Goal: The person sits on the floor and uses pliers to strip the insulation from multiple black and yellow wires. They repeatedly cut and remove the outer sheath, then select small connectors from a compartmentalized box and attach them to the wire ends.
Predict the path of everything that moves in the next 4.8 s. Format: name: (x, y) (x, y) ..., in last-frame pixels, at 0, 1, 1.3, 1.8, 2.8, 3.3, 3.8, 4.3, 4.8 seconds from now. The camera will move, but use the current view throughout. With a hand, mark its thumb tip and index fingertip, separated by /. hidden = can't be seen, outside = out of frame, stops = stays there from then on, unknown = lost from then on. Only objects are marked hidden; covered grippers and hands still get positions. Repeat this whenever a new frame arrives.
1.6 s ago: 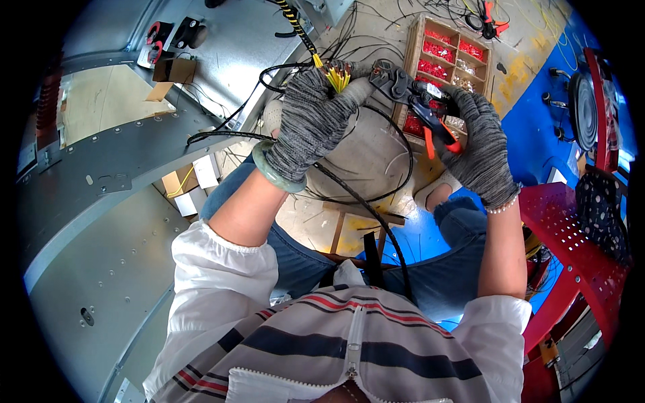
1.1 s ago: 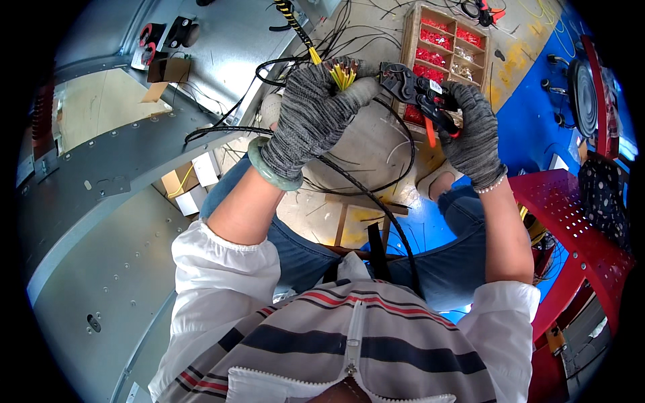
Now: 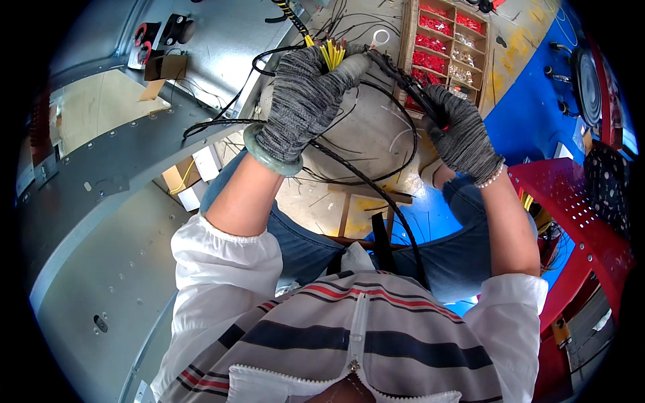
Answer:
black crimping pliers with red handles: (405, 82) (403, 90) (459, 44) (503, 38) (368, 46) (434, 28) (447, 21) (475, 31) (476, 34)
bundle of yellow wires: (332, 56) (332, 61) (356, 71) (328, 51) (354, 51) (369, 52) (371, 56) (381, 53) (372, 56)
metal ring terminal: (381, 37) (376, 48) (400, 64) hidden hidden hidden hidden hidden hidden
metal ring terminal: hidden hidden hidden hidden hidden hidden (397, 58) (420, 50) (422, 49)
left hand: (354, 67)/(355, 59) (354, 75)/(351, 67) (383, 87)/(371, 81) (351, 51)/(358, 57) (368, 94)/(370, 70) (383, 61)/(391, 67) (392, 69)/(393, 74) (386, 68)/(392, 68) (389, 72)/(393, 67)
right hand: (426, 126)/(425, 88) (418, 134)/(412, 99) (424, 84)/(425, 69) (466, 57)/(472, 48) (370, 91)/(387, 65) (395, 70)/(415, 53) (403, 66)/(417, 53) (426, 58)/(432, 45) (435, 52)/(440, 44)

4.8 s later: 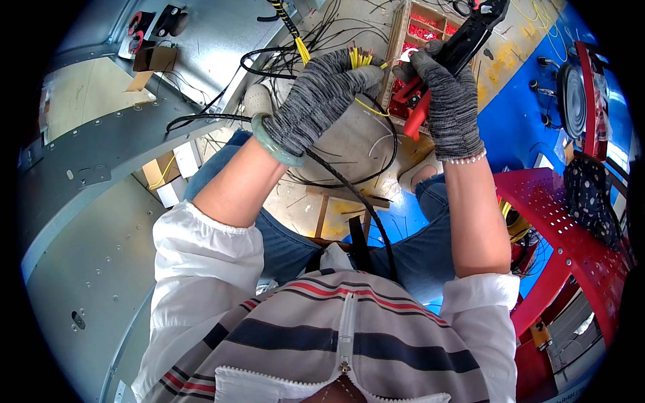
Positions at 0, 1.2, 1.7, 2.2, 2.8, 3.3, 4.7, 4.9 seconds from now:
black crimping pliers with red handles: (464, 44) (462, 44) (459, 43) (457, 43) (453, 44) (449, 45) (410, 63) (407, 63)
bundle of yellow wires: (360, 59) (363, 63) (361, 63) (360, 63) (362, 66) (361, 65) (323, 41) (329, 43)
metal ring terminal: (409, 55) (408, 57) (407, 56) (407, 57) (407, 57) (408, 57) (366, 21) (370, 25)
left hand: (375, 75)/(379, 72) (377, 77)/(384, 68) (379, 87)/(382, 75) (378, 82)/(376, 77) (378, 82)/(378, 77) (376, 85)/(377, 75) (352, 49)/(352, 52) (359, 56)/(355, 58)
right hand: (422, 59)/(427, 52) (420, 59)/(426, 52) (417, 59)/(421, 51) (418, 60)/(420, 51) (416, 60)/(415, 51) (415, 61)/(411, 52) (433, 110)/(437, 66) (432, 112)/(436, 65)

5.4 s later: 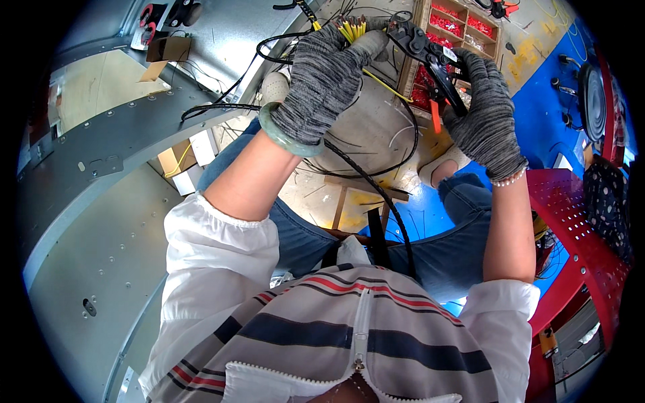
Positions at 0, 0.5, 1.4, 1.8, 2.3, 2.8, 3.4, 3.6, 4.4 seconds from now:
black crimping pliers with red handles: (428, 56) (426, 57) (416, 64) (419, 65) (416, 65) (421, 68) (475, 46) (477, 42) (429, 28)
bundle of yellow wires: (353, 31) (352, 37) (348, 31) (353, 33) (350, 34) (354, 35) (374, 47) (359, 36) hidden
metal ring terminal: (402, 17) (400, 18) (396, 19) (402, 22) (399, 22) (399, 26) (419, 44) hidden hidden
left hand: (380, 42)/(378, 44) (382, 49)/(373, 57) (374, 47)/(368, 44) (380, 48)/(377, 48) (378, 47)/(373, 48) (382, 50)/(377, 48) (396, 63)/(391, 59) (385, 48)/(385, 44) (385, 58)/(387, 42)
right hand: (455, 102)/(460, 54) (442, 85)/(458, 51) (436, 100)/(437, 66) (428, 102)/(436, 69) (430, 104)/(438, 72) (433, 109)/(438, 78) (437, 73)/(438, 58) (442, 60)/(444, 55) (381, 71)/(386, 44)

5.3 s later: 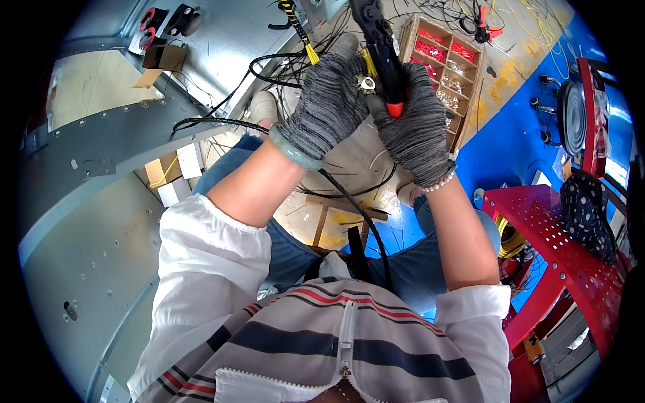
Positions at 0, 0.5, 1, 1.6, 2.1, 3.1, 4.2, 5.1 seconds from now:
black crimping pliers with red handles: (383, 52) (411, 47) (463, 51) (447, 49) (466, 52) (457, 58) stops
bundle of yellow wires: (368, 62) (373, 62) (373, 66) (372, 68) (380, 69) (376, 71) stops
metal ring terminal: (367, 84) (369, 85) (395, 69) (399, 75) (412, 67) stops
left hand: (359, 49)/(378, 54) (372, 91)/(375, 69) (387, 88)/(391, 80) (384, 92)/(395, 76) (383, 85)/(386, 81) (392, 86)/(393, 89) (389, 88)/(390, 88) (390, 91)/(389, 90)
right hand: (372, 101)/(393, 76) (387, 96)/(397, 75) (403, 83)/(422, 71) (404, 82)/(417, 65) (419, 71)/(423, 58) (422, 70)/(415, 66) (420, 71)/(421, 62) (422, 66)/(434, 56)

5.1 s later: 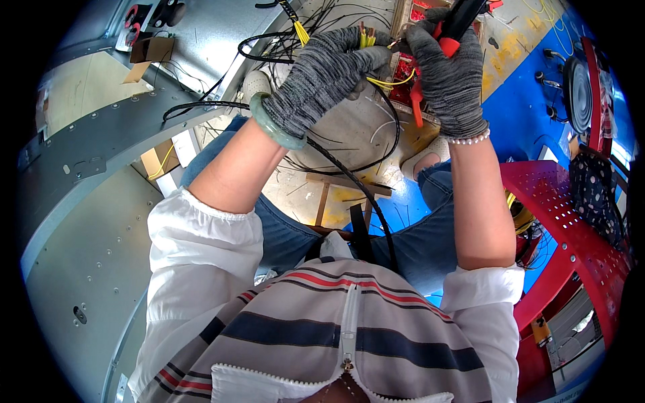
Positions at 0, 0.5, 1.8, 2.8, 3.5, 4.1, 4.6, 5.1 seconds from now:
black crimping pliers with red handles: (460, 18) (449, 23) (405, 46) (402, 54) (397, 58) (438, 33) (490, 32) (378, 28)
bundle of yellow wires: (367, 40) (344, 21) (331, 21) (333, 22) (330, 21) (352, 36) (331, 23) (344, 23)
metal ring terminal: (406, 31) (382, 9) hidden hidden (374, 10) (393, 37) hidden hidden
left hand: (384, 56)/(384, 57) (363, 33)/(370, 35) (355, 30)/(355, 29) (357, 36)/(350, 36) (357, 33)/(351, 31) (376, 51)/(367, 53) (347, 28)/(361, 31) (378, 62)/(372, 31)
right hand: (418, 28)/(431, 17) (420, 56)/(432, 19) (427, 87)/(435, 43) (419, 91)/(427, 56) (407, 102)/(411, 70) (416, 73)/(420, 51) (454, 43)/(465, 35) (362, 63)/(388, 38)

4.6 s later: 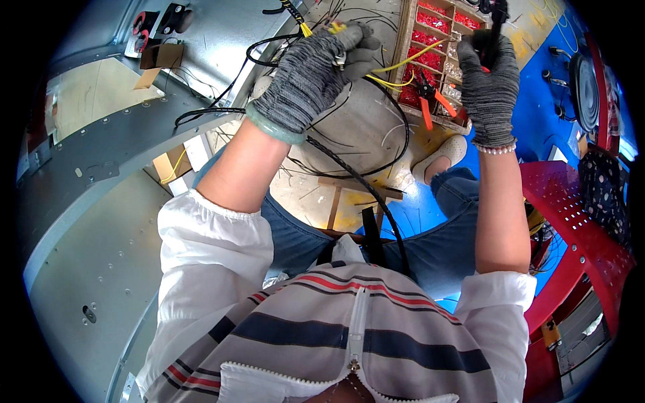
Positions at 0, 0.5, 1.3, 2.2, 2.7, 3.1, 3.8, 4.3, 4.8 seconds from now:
black crimping pliers with red handles: (494, 32) (383, 33) (456, 23) (464, 23) (461, 23) (456, 27) (433, 37) (419, 49) (418, 49)
bundle of yellow wires: (337, 29) (349, 29) (371, 29) (381, 40) (385, 45) (385, 45) (347, 20) (350, 23) (351, 26)
metal ring terminal: hidden hidden (407, 38) (416, 31) (414, 33) (413, 33) (375, 2) (380, 9) hidden
left hand: (352, 34)/(366, 36) (385, 67)/(378, 36) (384, 45)/(390, 41) (391, 58)/(388, 52) (394, 59)/(396, 57) (393, 60)/(395, 57) (367, 35)/(368, 30) (371, 34)/(373, 33) (372, 39)/(375, 33)
right hand: (459, 44)/(469, 36) (369, 68)/(393, 42) (409, 48)/(416, 33) (425, 34)/(421, 32) (423, 35)/(417, 33) (418, 36)/(417, 33) (441, 83)/(453, 44) (448, 98)/(446, 50) (444, 82)/(444, 43)

